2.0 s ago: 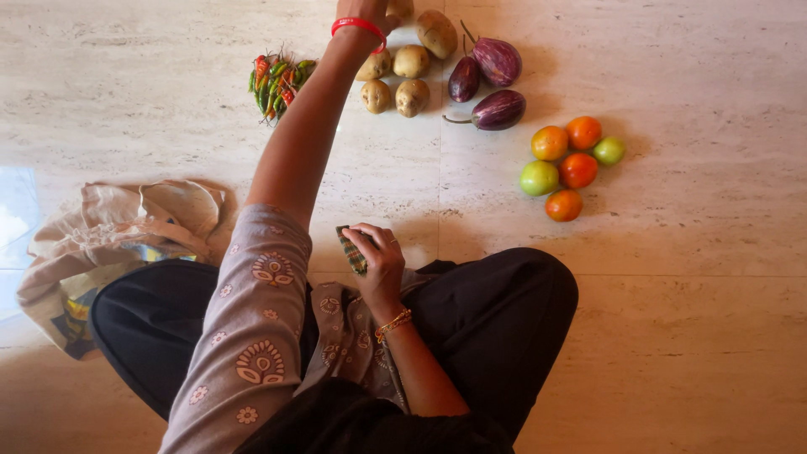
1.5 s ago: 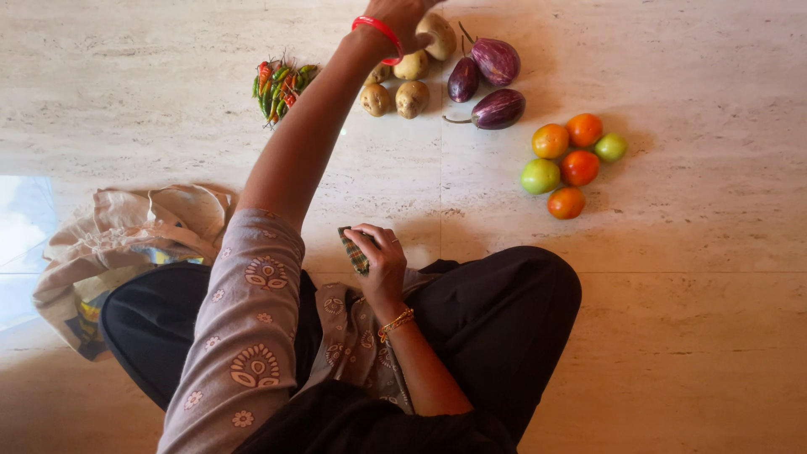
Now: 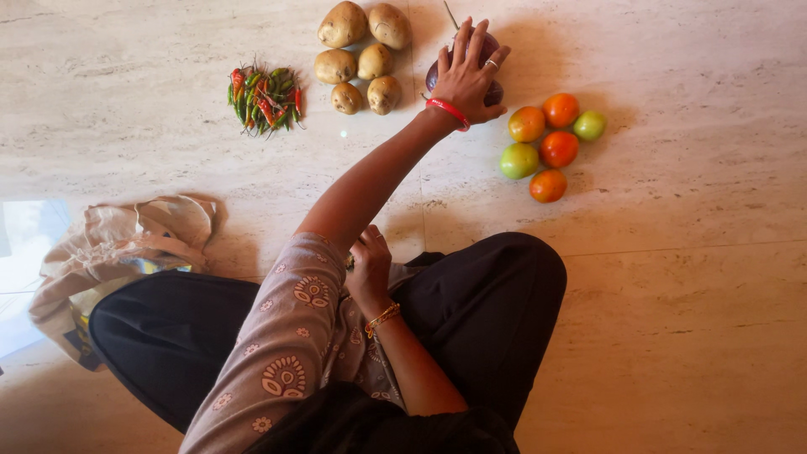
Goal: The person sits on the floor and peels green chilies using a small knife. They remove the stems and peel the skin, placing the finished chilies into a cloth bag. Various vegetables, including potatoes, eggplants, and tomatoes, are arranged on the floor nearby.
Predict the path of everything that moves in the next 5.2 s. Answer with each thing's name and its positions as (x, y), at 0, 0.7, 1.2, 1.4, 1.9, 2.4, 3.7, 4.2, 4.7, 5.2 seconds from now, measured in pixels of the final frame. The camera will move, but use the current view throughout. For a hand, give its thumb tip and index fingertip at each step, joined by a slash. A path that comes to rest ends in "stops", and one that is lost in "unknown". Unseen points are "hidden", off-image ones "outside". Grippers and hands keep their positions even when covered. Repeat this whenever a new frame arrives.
bunch of green pods: (349, 261) (322, 229) (347, 277) (330, 307) (316, 306) (300, 298) (287, 256) (295, 256) (302, 252) (305, 243)
cream cloth bag: (120, 262) (120, 262) (120, 262) (120, 262) (80, 288) (105, 247) (103, 262) (106, 260) (66, 274) (90, 271)
left hand: (501, 114)/(508, 48) (555, 133)/(557, 76) (504, 183)/(521, 128) (380, 222)/(384, 191) (83, 286)/(84, 277) (151, 284)/(154, 276) (85, 292)/(76, 289) (69, 309)/(63, 290) outside outside
right hand: (325, 254)/(338, 235) (323, 244)/(319, 216) (338, 271)/(343, 264) (330, 305)/(319, 291) (320, 300)/(306, 291) (302, 290)/(287, 283) (290, 250)/(271, 244) (299, 251)/(279, 243) (305, 247)/(286, 239) (309, 239)/(289, 230)

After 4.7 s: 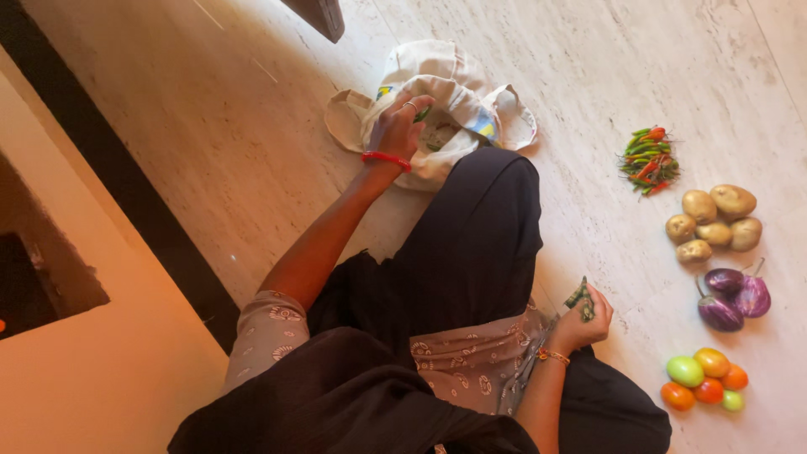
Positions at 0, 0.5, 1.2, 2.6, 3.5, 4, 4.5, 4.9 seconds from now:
bunch of green pods: (581, 299) (584, 295) (648, 333) (637, 322) (641, 319) (631, 323) (653, 331) (630, 319)
single green chili: (421, 113) (455, 93) (624, 272) (630, 291) (627, 291) (634, 291) (614, 284) (625, 286)
left hand: (420, 122)/(430, 99) (450, 107)/(466, 84) (619, 281)/(631, 271) (596, 291)/(627, 277) (600, 290)/(640, 279) (602, 285)/(642, 274) (598, 289)/(622, 273) (595, 285)/(613, 275)
right hand: (585, 299)/(589, 285) (587, 296)/(592, 281) (645, 334)/(666, 321) (634, 315)/(652, 301) (636, 314)/(657, 300) (626, 314)/(645, 301) (650, 325)/(672, 314) (625, 311)/(647, 298)

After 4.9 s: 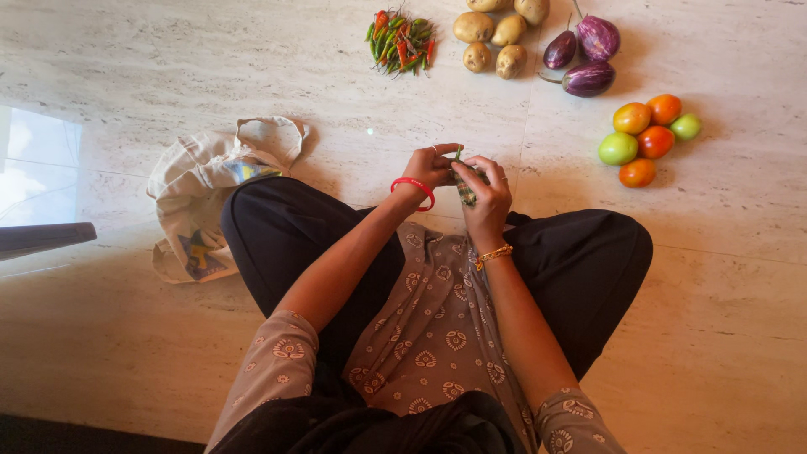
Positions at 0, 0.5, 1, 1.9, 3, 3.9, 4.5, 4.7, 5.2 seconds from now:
bunch of green pods: (467, 188) (493, 176) (468, 186) (458, 190) (452, 197) (454, 195) (462, 186) (466, 179) (456, 191)
left hand: (453, 171)/(460, 147) (452, 175)/(457, 146) (455, 176)/(463, 155) (440, 158)/(454, 141) (446, 155)/(459, 145) (447, 154)/(460, 141) (463, 172)/(469, 156) (460, 176)/(467, 157) (456, 170)/(463, 156)
right hand: (462, 183)/(455, 161) (492, 174)/(486, 149) (463, 186)/(455, 161) (453, 184)/(448, 163) (453, 196)/(443, 172) (453, 191)/(443, 169) (460, 184)/(451, 162) (467, 180)/(459, 154) (453, 186)/(443, 164)

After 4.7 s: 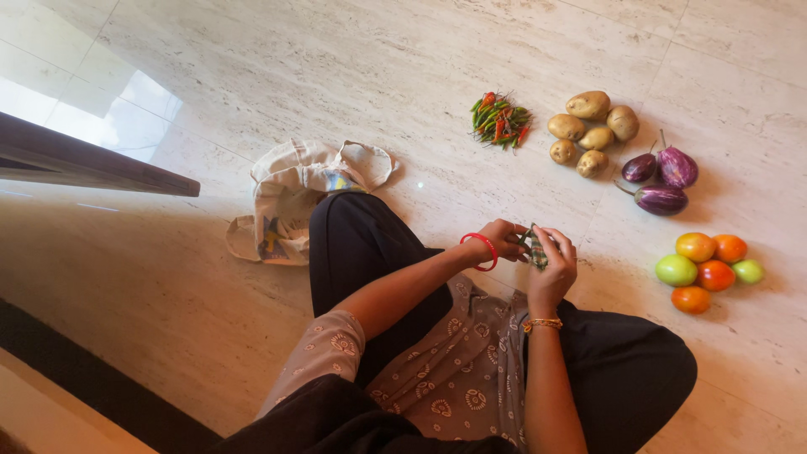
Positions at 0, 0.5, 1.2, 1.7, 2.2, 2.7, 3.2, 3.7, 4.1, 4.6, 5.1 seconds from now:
bunch of green pods: (536, 250) (526, 257) (530, 259) (541, 252) (522, 256) (516, 260) (534, 254) (535, 259) (547, 255) (523, 258) (536, 263)
left hand: (522, 250)/(532, 235) (519, 243)/(528, 233) (518, 245)/(526, 231) (521, 250)/(528, 234) (514, 236)/(527, 229) (517, 224)/(524, 219) (515, 238)/(524, 227) (512, 242)/(522, 223) (512, 245)/(523, 224) (508, 228)/(522, 221) (510, 226)/(523, 224)
right hand: (535, 251)/(536, 226) (522, 253)/(521, 230) (528, 263)/(527, 236) (541, 256)/(541, 231) (520, 252)/(520, 230) (514, 258)/(512, 235) (531, 253)/(534, 228) (529, 255)/(533, 232) (543, 253)/(546, 230) (522, 251)/(525, 230) (529, 261)/(535, 236)

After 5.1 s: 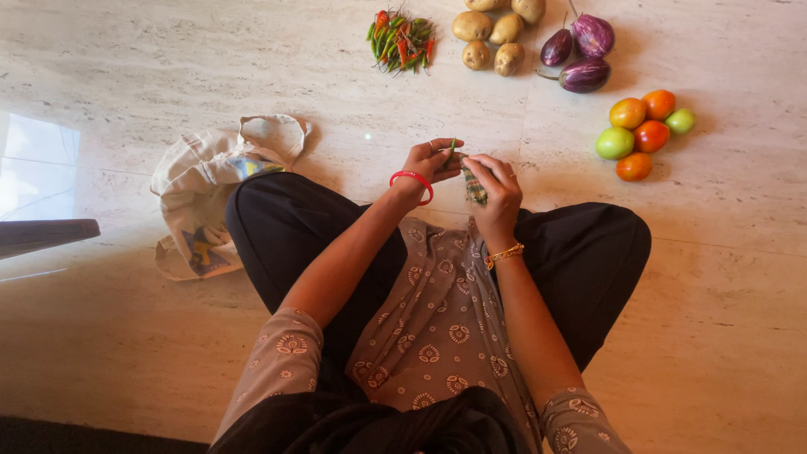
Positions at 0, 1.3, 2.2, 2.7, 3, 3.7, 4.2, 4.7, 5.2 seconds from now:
bunch of green pods: (475, 187) (478, 181) (484, 177) (461, 194) (469, 192) (463, 196) (460, 200) (464, 195) (459, 201)
single green chili: (451, 151) (462, 165) (454, 165) (449, 156) stops
left hand: (447, 152)/(460, 146) (460, 176)/(470, 157) (452, 170)/(465, 149) (448, 158)/(460, 142) stops
right hand: (469, 187)/(466, 159) (477, 182)/(471, 154) (482, 179)/(477, 151) (461, 191)/(454, 172) (467, 192)/(459, 170) (464, 195)/(454, 178) (461, 198)/(451, 187) (464, 195)/(455, 178) (460, 197)/(452, 184)

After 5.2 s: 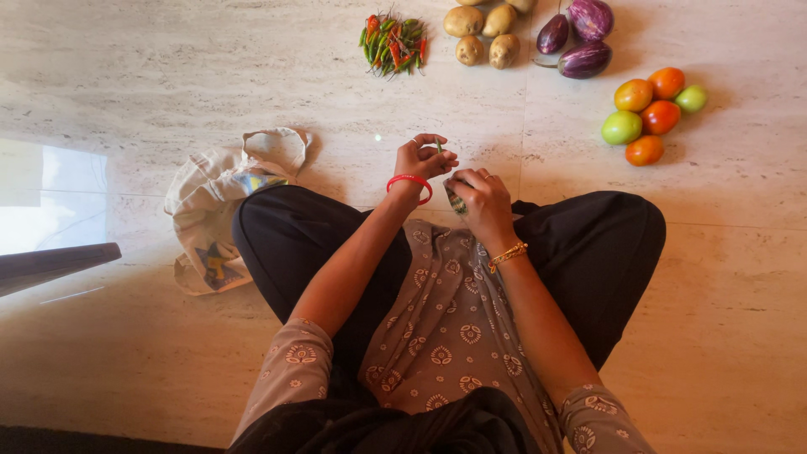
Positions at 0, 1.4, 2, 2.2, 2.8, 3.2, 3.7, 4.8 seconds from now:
bunch of green pods: (456, 197) (475, 179) (471, 187) (481, 178) (472, 182) (479, 179) (478, 174) (471, 187)
single green chili: (440, 151) (459, 166) (459, 163) (461, 171) (455, 169) (456, 155) (462, 173) (452, 156)
left hand: (448, 153)/(444, 143) (459, 181)/(466, 148) (455, 179)/(458, 136) (457, 183)/(464, 138) (458, 184)/(462, 132) (452, 173)/(456, 140) (459, 180)/(467, 146) (453, 166)/(458, 133)
right hand: (458, 193)/(448, 181) (477, 180)/(465, 156) (467, 184)/(458, 165) (476, 175)/(468, 156) (469, 179)/(460, 160) (476, 177)/(467, 154) (478, 173)/(468, 151) (469, 182)/(460, 161)

